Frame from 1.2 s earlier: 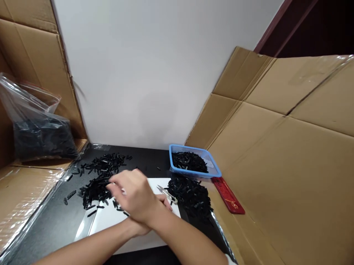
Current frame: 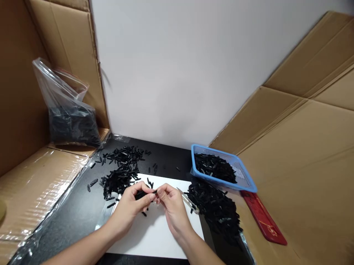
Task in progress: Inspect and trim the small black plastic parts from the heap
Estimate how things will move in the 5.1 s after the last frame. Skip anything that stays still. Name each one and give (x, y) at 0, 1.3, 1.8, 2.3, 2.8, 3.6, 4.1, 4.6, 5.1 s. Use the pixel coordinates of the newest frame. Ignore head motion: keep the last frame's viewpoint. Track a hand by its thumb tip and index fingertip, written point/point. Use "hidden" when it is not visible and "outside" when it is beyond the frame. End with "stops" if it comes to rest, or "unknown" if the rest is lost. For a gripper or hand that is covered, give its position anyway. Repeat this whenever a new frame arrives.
small black plastic part: hidden hidden hidden hidden (146, 191) (150, 194) (155, 193) (154, 192) hidden
left hand: (157, 193)/(152, 197) (157, 194)/(151, 197) (151, 187)/(151, 186) (154, 190)/(152, 195) (153, 191)/(151, 187) (153, 188)/(151, 189) (149, 184)/(148, 195) (151, 190)/(152, 189) (155, 192)/(151, 192)
right hand: (158, 186)/(156, 196) (156, 188)/(156, 196) (157, 187)/(156, 190) (157, 187)/(157, 196) (158, 188)/(157, 189) (150, 196)/(149, 195) (159, 187)/(160, 197) (158, 187)/(160, 196) (152, 191)/(153, 198)

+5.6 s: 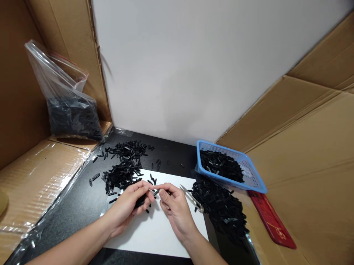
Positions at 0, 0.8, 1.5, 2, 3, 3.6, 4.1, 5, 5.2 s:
handful of black plastic parts: (141, 199) (137, 193) (137, 193) (137, 195) (137, 193) (136, 190) (138, 191) (140, 202) (141, 197)
left hand: (153, 184)/(154, 190) (149, 180)/(150, 180) (149, 181)/(151, 180) (149, 184)/(151, 181) (148, 178)/(151, 180) (151, 178)/(151, 180) (157, 189)/(151, 192) (151, 182)/(156, 188) (149, 183)/(155, 181)
right hand: (158, 188)/(154, 188) (164, 198)/(160, 174) (167, 198)/(161, 175) (160, 195)/(161, 175) (179, 174)/(161, 176) (172, 181)/(163, 180) (158, 186)/(156, 189) (162, 187)/(159, 188) (164, 187)/(159, 186)

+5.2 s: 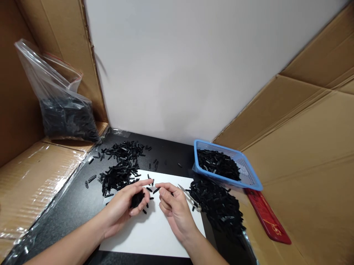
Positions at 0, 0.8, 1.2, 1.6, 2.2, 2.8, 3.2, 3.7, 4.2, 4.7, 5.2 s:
handful of black plastic parts: (137, 199) (137, 195) (137, 201) (136, 193) (136, 193) (138, 199) (142, 193) (142, 198) (137, 201) (138, 195) (138, 196)
small bunch of black plastic parts: hidden hidden (169, 196) (169, 194) (162, 204) (168, 193) (166, 195) (163, 197) (165, 199) (166, 200) (170, 194)
left hand: (146, 184)/(152, 182) (151, 187)/(151, 174) (150, 189)/(151, 183) (152, 191)/(149, 192) (153, 193)/(152, 185) (150, 192)/(153, 185) (151, 194)/(153, 186) (154, 197)/(154, 187) (147, 187)/(152, 183) (154, 192)/(154, 192) (152, 187)/(151, 193)
right hand: (160, 188)/(156, 187) (154, 188)/(150, 194) (155, 188)/(153, 193) (157, 188)/(152, 190) (156, 187)/(155, 195) (156, 187)/(159, 195) (192, 187)/(190, 191) (147, 193)/(146, 200) (160, 187)/(155, 188) (161, 183)/(160, 196) (156, 188)/(155, 193)

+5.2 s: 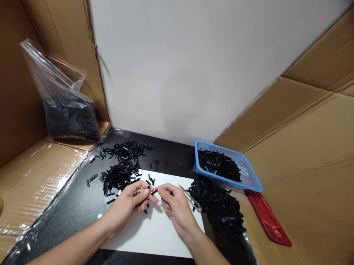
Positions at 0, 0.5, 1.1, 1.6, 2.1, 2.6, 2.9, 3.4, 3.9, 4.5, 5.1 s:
left hand: (154, 187)/(153, 193) (155, 190)/(156, 190) (156, 192)/(151, 196) (159, 196)/(152, 203) (155, 194)/(156, 194) (156, 193)/(153, 187) (158, 199)/(158, 190) (154, 194)/(155, 191) (155, 191)/(156, 192) (159, 197)/(152, 200) (155, 203)/(155, 199)
right hand: (158, 187)/(156, 192) (161, 185)/(165, 193) (162, 185)/(161, 187) (156, 189)/(158, 198) (161, 185)/(159, 189) (155, 189)/(153, 197) (150, 193)/(151, 198) (163, 186)/(158, 187) (163, 187)/(159, 186) (156, 188)/(159, 195) (157, 189)/(160, 196)

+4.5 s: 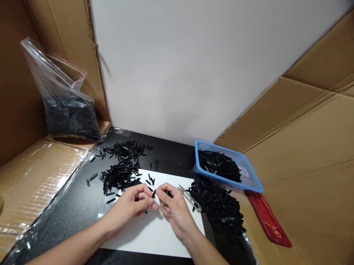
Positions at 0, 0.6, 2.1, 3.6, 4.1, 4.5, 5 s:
small black plastic part: hidden hidden hidden hidden (148, 189) (151, 194) (156, 193)
left hand: (159, 197)/(152, 199) (155, 203)/(155, 199) (156, 195)/(149, 199) (153, 189)/(155, 190) (152, 190)/(153, 184) (157, 197)/(151, 194) (155, 190)/(148, 196)
right hand: (156, 188)/(159, 195) (157, 189)/(159, 195) (157, 188)/(155, 192) (158, 189)/(157, 193) (164, 183)/(162, 193) (154, 190)/(154, 197) (159, 187)/(158, 192)

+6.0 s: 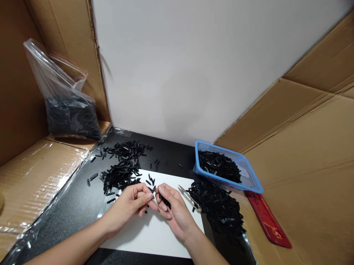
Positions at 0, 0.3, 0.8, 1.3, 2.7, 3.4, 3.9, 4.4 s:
small bunch of black plastic parts: (165, 201) (165, 200) (165, 202) hidden (166, 197) (169, 195) (172, 193) (170, 196)
small black plastic part: (153, 189) (153, 189) (155, 191) (157, 191) (154, 196) (158, 191) (156, 192) hidden
left hand: (157, 191)/(151, 201) (156, 190)/(151, 200) (158, 193)/(153, 202) (147, 198)/(152, 184) (155, 197)/(150, 171) (149, 203)/(153, 204) (149, 190)/(155, 195) (155, 195)/(151, 198)

